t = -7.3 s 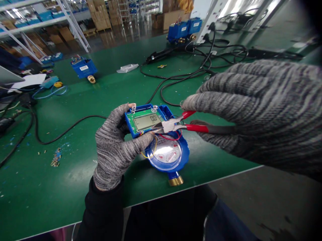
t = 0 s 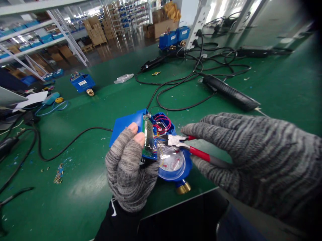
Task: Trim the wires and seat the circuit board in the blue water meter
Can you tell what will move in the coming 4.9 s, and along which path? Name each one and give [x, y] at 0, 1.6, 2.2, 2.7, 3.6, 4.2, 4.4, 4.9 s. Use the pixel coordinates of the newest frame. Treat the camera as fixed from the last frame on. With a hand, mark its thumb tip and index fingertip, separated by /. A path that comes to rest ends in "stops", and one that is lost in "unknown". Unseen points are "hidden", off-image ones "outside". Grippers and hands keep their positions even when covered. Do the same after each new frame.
red-handled cutting pliers: [189, 145] [178, 143] [193, 148] [213, 135] [289, 131] stops
LCD circuit board in blue housing: [143, 135] [135, 134] [145, 136] [135, 128] [150, 120] [150, 120] [149, 124] [138, 127]
left hand: [153, 148]/[142, 133] [154, 150]/[146, 135] [155, 148]/[141, 131] [149, 138]/[121, 120] [157, 135]/[141, 101] [156, 137]/[135, 107] [157, 140]/[137, 110] [142, 145]/[129, 109]
right hand: [199, 153]/[183, 129] [192, 153]/[193, 152] [197, 150]/[190, 145] [208, 141]/[210, 128] [158, 138]/[150, 106] [163, 138]/[151, 104] [160, 140]/[150, 106] [160, 145]/[150, 107]

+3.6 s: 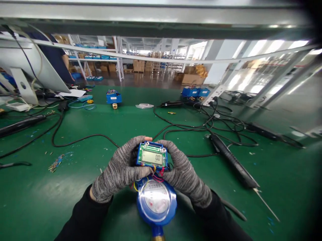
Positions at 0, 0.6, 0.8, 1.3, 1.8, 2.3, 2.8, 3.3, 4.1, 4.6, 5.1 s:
LCD circuit board in blue housing: [152, 156] [152, 156] [150, 158] [141, 157] [147, 157] [149, 156] [158, 149] [160, 147] [158, 150] stops
left hand: [153, 172]/[151, 141] [151, 172]/[145, 142] [151, 175]/[146, 143] [138, 173]/[141, 141] [150, 175]/[145, 142] [150, 171]/[144, 141] [144, 159]/[143, 156] [148, 162]/[148, 160] [147, 162]/[145, 162] stops
right hand: [152, 173]/[156, 145] [156, 176]/[157, 143] [153, 176]/[156, 144] [152, 180]/[156, 147] [150, 175]/[155, 144] [152, 172]/[157, 144] [158, 161]/[169, 142] [159, 159]/[172, 140] [157, 164]/[169, 143] [157, 165]/[168, 144] [158, 166]/[169, 148]

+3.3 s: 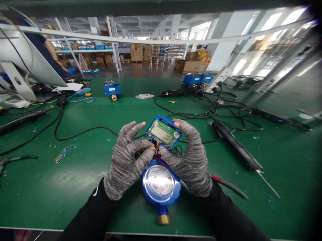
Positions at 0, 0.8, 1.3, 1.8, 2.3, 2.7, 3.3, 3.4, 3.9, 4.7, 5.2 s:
left hand: [152, 148]/[151, 146] [150, 148]/[148, 148] [150, 146]/[150, 149] [150, 147]/[150, 150] [154, 149]/[155, 154] [154, 149]/[154, 152] [152, 148]/[151, 150] [152, 148]/[150, 150] [152, 149]/[151, 150] [154, 151]/[154, 147] [153, 153]/[157, 142]
right hand: [162, 145]/[176, 125] [161, 150]/[172, 127] [161, 151]/[172, 129] [161, 151]/[173, 132] [160, 152]/[173, 131] [161, 151]/[174, 130] [161, 151]/[174, 130] [161, 151]/[174, 131] [161, 152]/[174, 132] [162, 151]/[176, 133] [165, 149]/[181, 131]

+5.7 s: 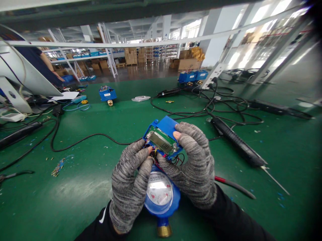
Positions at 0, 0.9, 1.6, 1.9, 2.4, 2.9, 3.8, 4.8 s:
LCD circuit board in blue housing: [163, 139] [162, 138] [162, 139] [163, 141] [159, 142] [147, 146] [146, 147] [148, 148]
left hand: [148, 161]/[153, 149] [148, 163]/[153, 148] [147, 159]/[150, 149] [147, 160]/[152, 150] [143, 154]/[135, 135] [149, 160]/[139, 134] [150, 162]/[140, 134] [152, 162]/[141, 135]
right hand: [161, 154]/[174, 136] [161, 150]/[173, 134] [161, 152]/[171, 135] [162, 153]/[172, 136] [158, 153]/[168, 130] [187, 165]/[188, 138] [232, 187]/[222, 172] unknown

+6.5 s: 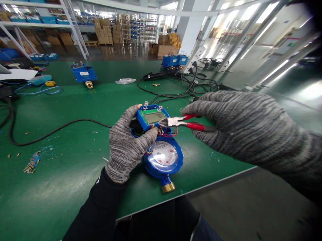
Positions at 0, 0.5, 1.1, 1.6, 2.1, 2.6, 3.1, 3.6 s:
red-handled cutting pliers: [186, 123] [197, 131] [205, 137] [208, 135] [214, 132] [222, 128] stops
left hand: [160, 129]/[145, 107] [159, 129]/[143, 107] [156, 129]/[140, 107] [158, 130]/[144, 106] [157, 132]/[147, 108] [158, 131]/[144, 106] [156, 131]/[145, 107] [154, 131]/[141, 106]

